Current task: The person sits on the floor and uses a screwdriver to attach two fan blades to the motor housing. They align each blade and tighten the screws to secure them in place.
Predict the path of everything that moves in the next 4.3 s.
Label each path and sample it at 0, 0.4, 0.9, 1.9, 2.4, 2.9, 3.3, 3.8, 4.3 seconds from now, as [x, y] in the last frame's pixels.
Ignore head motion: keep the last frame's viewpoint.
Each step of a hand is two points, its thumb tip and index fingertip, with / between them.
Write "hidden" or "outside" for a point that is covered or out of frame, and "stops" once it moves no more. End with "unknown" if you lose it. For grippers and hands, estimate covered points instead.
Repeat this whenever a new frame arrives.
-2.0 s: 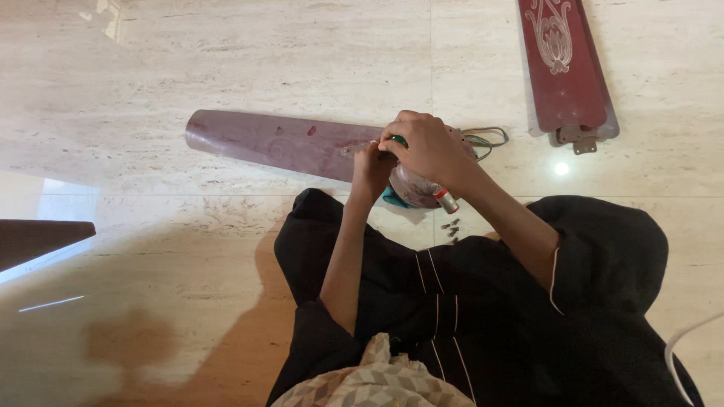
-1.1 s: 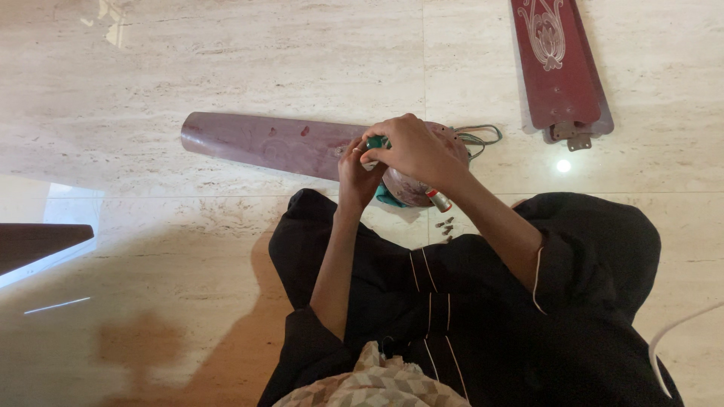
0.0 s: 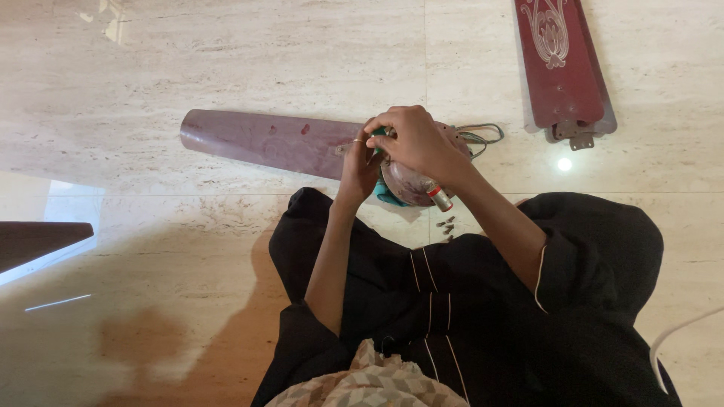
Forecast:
green-handled screwdriver: [378, 135] [375, 142] [380, 136] [377, 141] [385, 140] [384, 145] [537, 148] [554, 166] [548, 173]
left hand: [390, 152]/[380, 125] [387, 148]/[379, 140] [385, 151]/[379, 135] [391, 144]/[387, 141] [404, 146]/[399, 147] [397, 163]/[386, 139] [426, 230]/[427, 220] [429, 232]/[430, 228] [372, 148]/[378, 136]
right hand: [366, 146]/[367, 135] [363, 151]/[353, 141] [370, 144]/[365, 130] [364, 149]/[356, 136] [368, 146]/[376, 128] [376, 148]/[372, 138] [601, 135]/[590, 126] [621, 161]/[615, 151] [612, 165]/[605, 158]

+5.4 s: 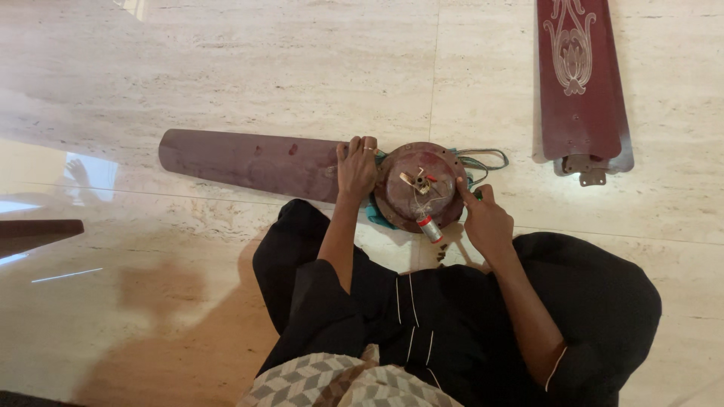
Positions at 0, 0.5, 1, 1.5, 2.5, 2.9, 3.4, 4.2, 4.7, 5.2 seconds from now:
green-handled screwdriver: [477, 194] [476, 194] [475, 193] [474, 193] [473, 191] [472, 192] [477, 189] [433, 204] [431, 192] [432, 196]
dusty plain maroon fan blade: [262, 163] [262, 159] [263, 154] [267, 154] [271, 155] [270, 154] [271, 155] [266, 153] [266, 152] [267, 147]
left hand: [374, 154]/[372, 144] [380, 155]/[377, 143] [388, 159]/[378, 146] [376, 169]/[382, 164] [384, 171]/[388, 141] [383, 170]/[388, 139] [382, 168]/[377, 131] [382, 170]/[359, 128] [379, 167]/[362, 127] [377, 162]/[362, 128]
right hand: [468, 207]/[457, 179] [469, 205]/[458, 180] [469, 209]/[455, 179] [467, 207]/[455, 179] [464, 204]/[454, 177] [465, 204]/[454, 177] [469, 200]/[457, 179] [423, 205]/[431, 191] [424, 195]/[438, 183] [425, 201]/[436, 187]

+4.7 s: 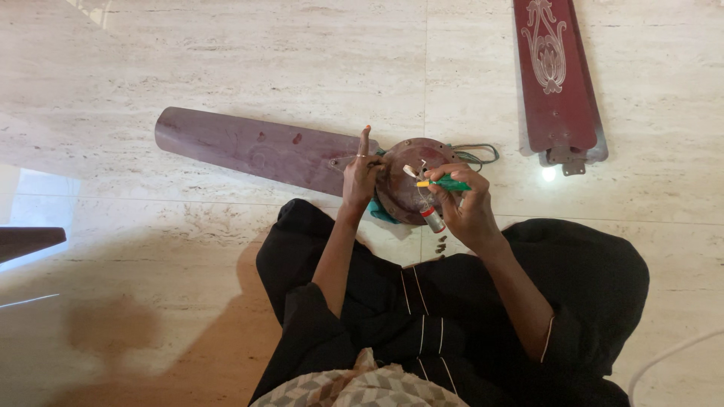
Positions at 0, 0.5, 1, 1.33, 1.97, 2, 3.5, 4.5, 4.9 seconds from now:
green-handled screwdriver: [442, 183] [442, 188] [444, 189] [444, 187] [439, 182] [438, 179] [395, 153] [389, 130] [386, 130]
left hand: [377, 165]/[363, 126] [375, 161]/[362, 127] [378, 159]/[356, 125] [375, 160]/[366, 131] [379, 163]/[352, 126] [379, 163]/[351, 126] [384, 157]/[361, 142] [386, 166]/[368, 135] [387, 163]/[382, 158]
right hand: [433, 187]/[452, 173] [433, 193]/[447, 179] [431, 194]/[448, 176] [432, 192]/[450, 175] [428, 186]/[443, 165] [428, 184]/[443, 164] [389, 160]/[392, 143] [373, 126]/[399, 118] [366, 136]/[405, 121]

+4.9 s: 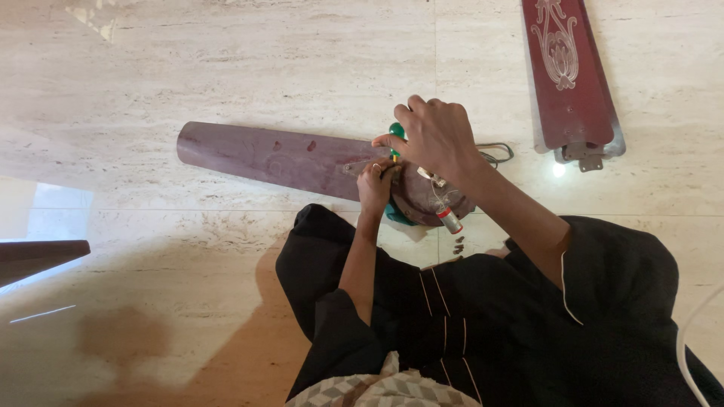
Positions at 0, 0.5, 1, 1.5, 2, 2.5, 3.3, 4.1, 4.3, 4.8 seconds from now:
green-handled screwdriver: [396, 138] [389, 151] [397, 152] [396, 158] [396, 142] [389, 150] [388, 149] [393, 142] stops
left hand: [396, 169]/[391, 165] [396, 171]/[391, 162] [395, 169]/[390, 156] [395, 169]/[391, 156] [398, 169]/[391, 159] [392, 165]/[390, 161] [392, 166]/[389, 161] [392, 172]/[386, 151] [393, 169]/[387, 156] [388, 167]/[388, 162]
right hand: [377, 145]/[415, 129] [404, 149]/[383, 139] [422, 155]/[400, 152] [412, 152]/[399, 155] [388, 148]/[403, 127] [391, 150]/[374, 144] [371, 146]/[412, 134] [389, 147]/[404, 135] [380, 152]/[420, 141] [379, 157]/[381, 145]

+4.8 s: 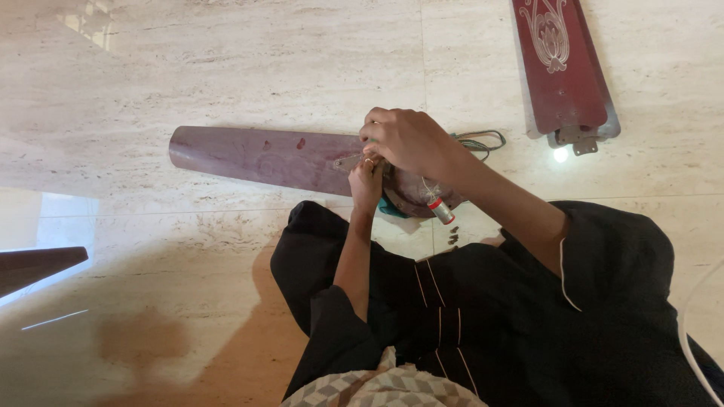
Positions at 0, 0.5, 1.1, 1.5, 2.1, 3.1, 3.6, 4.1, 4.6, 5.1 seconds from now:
green-handled screwdriver: [383, 139] [383, 144] [383, 144] [389, 130] [406, 137] [410, 139] [405, 145] [396, 135] [382, 133] [395, 134]
left hand: [384, 161]/[383, 156] [381, 162]/[377, 139] [389, 152]/[384, 141] [385, 157]/[372, 130] [408, 186]/[394, 164] [403, 185]/[397, 164] [403, 184]/[397, 163] [391, 174]/[381, 149] [388, 154]/[385, 152] [389, 169]/[385, 156]
right hand: [370, 151]/[372, 140] [376, 138]/[402, 116] [388, 153]/[377, 142] [395, 132]/[392, 119] [409, 141]/[410, 126] [415, 146]/[415, 126] [415, 147]/[409, 130] [395, 147]/[397, 123] [400, 154]/[380, 144] [402, 152]/[397, 147]

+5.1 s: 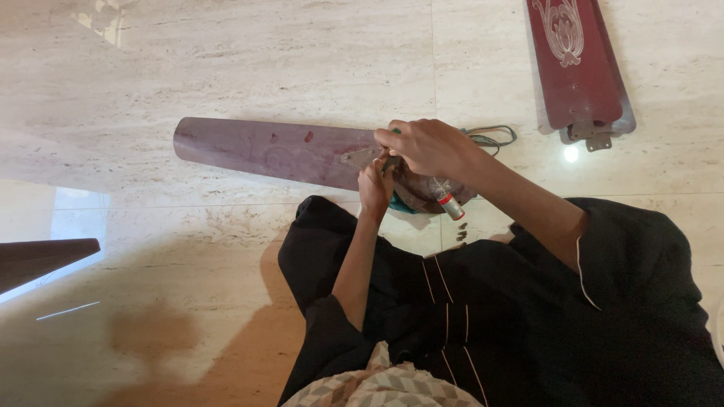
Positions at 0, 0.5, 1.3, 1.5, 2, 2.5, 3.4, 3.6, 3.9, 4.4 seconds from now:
green-handled screwdriver: [396, 133] [406, 134] [405, 136] [406, 137] [405, 141] [419, 145] [439, 141] [439, 140] [420, 139] [381, 122]
left hand: [391, 167]/[387, 155] [392, 170]/[391, 152] [392, 170]/[390, 152] [392, 169]/[389, 151] [392, 168]/[389, 150] [392, 170]/[378, 140] [395, 169]/[380, 141] [394, 170]/[381, 141] [394, 169]/[382, 142] [386, 150]/[386, 133]
right hand: [403, 151]/[398, 146] [405, 150]/[400, 138] [404, 156]/[398, 143] [403, 156]/[396, 143] [403, 161]/[396, 147] [421, 150]/[427, 140] [450, 141]/[465, 130] [451, 139]/[465, 129] [428, 138]/[433, 129] [387, 147]/[383, 130]

